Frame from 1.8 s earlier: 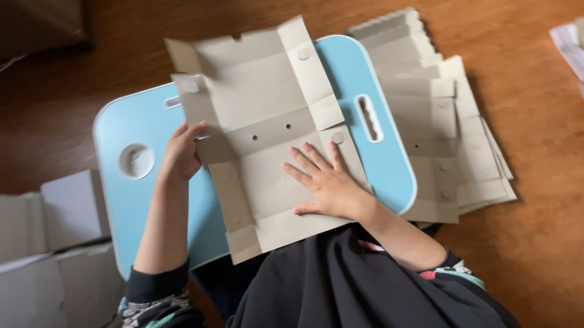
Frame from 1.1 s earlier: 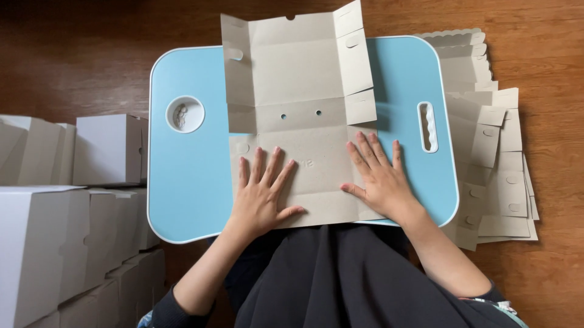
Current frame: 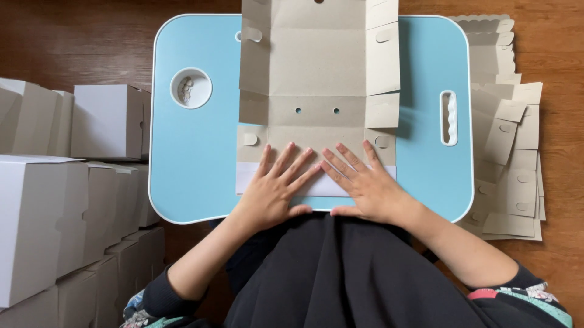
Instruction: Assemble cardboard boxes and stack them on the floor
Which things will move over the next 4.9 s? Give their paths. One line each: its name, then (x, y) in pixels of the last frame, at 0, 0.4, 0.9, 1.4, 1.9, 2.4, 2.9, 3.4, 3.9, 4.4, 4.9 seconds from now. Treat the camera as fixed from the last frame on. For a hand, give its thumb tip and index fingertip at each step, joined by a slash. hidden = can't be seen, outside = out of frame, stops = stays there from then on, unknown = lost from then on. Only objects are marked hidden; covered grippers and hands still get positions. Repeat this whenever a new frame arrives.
white and beige folding cardboard box: (318, 102) (317, 114) (324, 119) (308, 119) (309, 122) (313, 124) (321, 129) (321, 133) (324, 147) (326, 156) (327, 155)
left hand: (314, 211)/(320, 167) (285, 212)/(307, 191) (273, 194)/(291, 167) (302, 155)/(297, 114) (316, 190)/(315, 133) (308, 197)/(298, 130) (302, 151)/(298, 136) (303, 147)/(287, 111) (307, 145)/(290, 89) (318, 160)/(309, 108) (315, 157)/(267, 99)
right hand: (329, 213)/(319, 165) (344, 215)/(326, 201) (374, 174)/(368, 173) (342, 121)/(355, 112) (325, 194)/(314, 132) (349, 192)/(342, 135) (332, 110)/(335, 88) (333, 82)/(336, 64) (363, 113)/(352, 107) (317, 180)/(311, 111) (354, 164)/(370, 103)

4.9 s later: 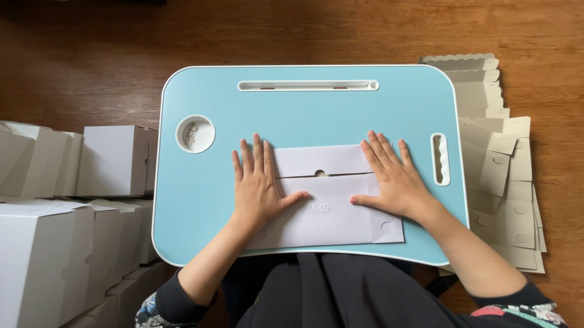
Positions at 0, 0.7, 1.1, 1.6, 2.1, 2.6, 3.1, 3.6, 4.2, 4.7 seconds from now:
white and beige folding cardboard box: (324, 195) (327, 193) (326, 192) (328, 195) (331, 190) (313, 181) (309, 154) (307, 154) (299, 154) (289, 160)
left hand: (313, 198)/(266, 143) (298, 185)/(267, 143) (296, 225)/(283, 162) (276, 253)/(254, 184) (267, 225)/(240, 194) (278, 251)/(283, 249) (309, 228)/(334, 208) (321, 236)/(342, 219) (327, 230)/(346, 217) (346, 242)/(344, 201)
right hand: (351, 203)/(364, 144) (339, 190)/(353, 138) (355, 184)/(369, 137) (375, 222)/(387, 170) (385, 211)/(399, 190) (416, 188)/(414, 196) (369, 227)/(345, 208) (382, 238)/(377, 233) (391, 211)/(395, 210) (376, 215)/(365, 211)

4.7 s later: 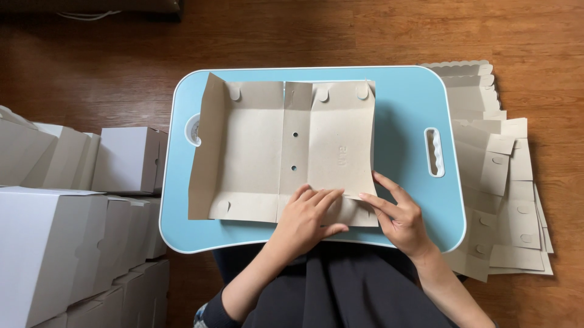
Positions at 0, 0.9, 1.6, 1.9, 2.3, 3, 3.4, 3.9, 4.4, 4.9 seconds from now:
white and beige folding cardboard box: (290, 150) (283, 155) (281, 155) (280, 157) (276, 157) (274, 158) (270, 168) (307, 132) (315, 124) (315, 127)
left hand: (345, 229)/(343, 190) (349, 204)/(355, 204) (350, 196)/(351, 195) (351, 200)/(348, 198) (340, 187)/(347, 185) (348, 187)/(357, 182) (341, 204)/(350, 202) (293, 201)/(298, 211) (338, 222)/(329, 193) (304, 200)/(300, 200)
right hand: (373, 201)/(362, 197) (371, 112)/(352, 100) (341, 243)/(348, 221) (352, 216)/(349, 211) (354, 203)/(349, 201) (352, 194)/(352, 194) (356, 194)/(353, 192) (408, 169)/(383, 156) (358, 211)/(351, 199) (328, 211)/(329, 206)

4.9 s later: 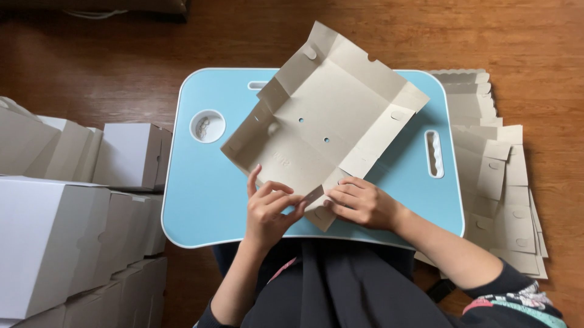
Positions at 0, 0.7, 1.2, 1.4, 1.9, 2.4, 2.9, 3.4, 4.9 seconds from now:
white and beige folding cardboard box: (319, 128) (319, 129) (322, 125) (320, 127) (315, 127) (304, 131) (311, 138) (307, 143) (304, 141)
left hand: (306, 198)/(302, 199) (293, 198)/(295, 197) (295, 204)/(297, 199) (310, 225)/(298, 200) (289, 207)/(288, 201) (279, 211)/(282, 193) (300, 209)/(306, 209) (305, 205)/(305, 178) (312, 189)/(315, 185)
right hand: (330, 210)/(331, 206) (300, 210)/(300, 208) (301, 209)/(302, 207) (299, 206)/(299, 202) (291, 206)/(293, 206) (349, 183)/(333, 164) (324, 183)/(316, 183) (314, 206)/(303, 202) (321, 200)/(319, 199)

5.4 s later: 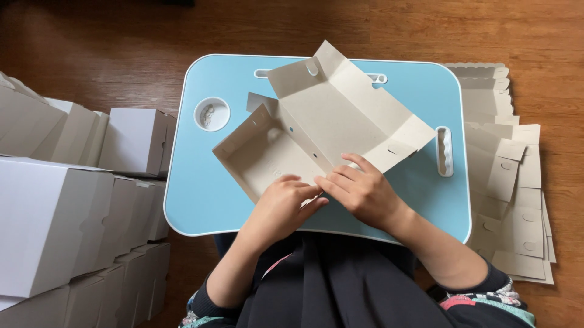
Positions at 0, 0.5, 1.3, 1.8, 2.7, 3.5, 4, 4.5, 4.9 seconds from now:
white and beige folding cardboard box: (315, 128) (331, 125) (355, 127) (343, 135) (333, 133) (330, 130) (336, 134) (321, 137) (330, 134)
left hand: (324, 201)/(322, 196) (286, 187)/(295, 167) (338, 176)/(340, 180) (325, 181)/(325, 179) (342, 176)/(345, 171) (348, 180)/(349, 178) (247, 200)/(258, 173) (267, 197)/(272, 197) (265, 193)/(265, 194)
right hand: (325, 181)/(319, 180) (392, 133)/(382, 132) (370, 193)/(364, 191) (367, 211)/(360, 209) (352, 190)/(355, 193) (350, 185)/(353, 186) (368, 179)/(365, 179) (294, 211)/(279, 192) (326, 195)/(318, 198)

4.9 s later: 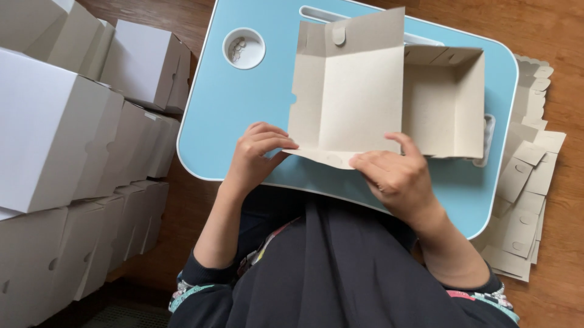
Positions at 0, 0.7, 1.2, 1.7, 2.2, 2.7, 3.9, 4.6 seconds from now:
white and beige folding cardboard box: (383, 96) (414, 95) (415, 98) (416, 94) (413, 97) (415, 102) (385, 94) (341, 94)
left hand: (293, 148)/(295, 149) (347, 138)/(347, 133) (368, 148)/(368, 147) (368, 156)/(369, 145) (365, 161)/(370, 150) (275, 103)/(287, 71) (372, 175)/(370, 181) (378, 161)/(384, 154)
right hand: (362, 162)/(353, 164) (383, 165)/(371, 165) (370, 169)/(368, 170) (365, 161)/(366, 167) (367, 156)/(371, 155) (432, 178)/(420, 194) (411, 172)/(431, 178) (386, 169)/(384, 173)

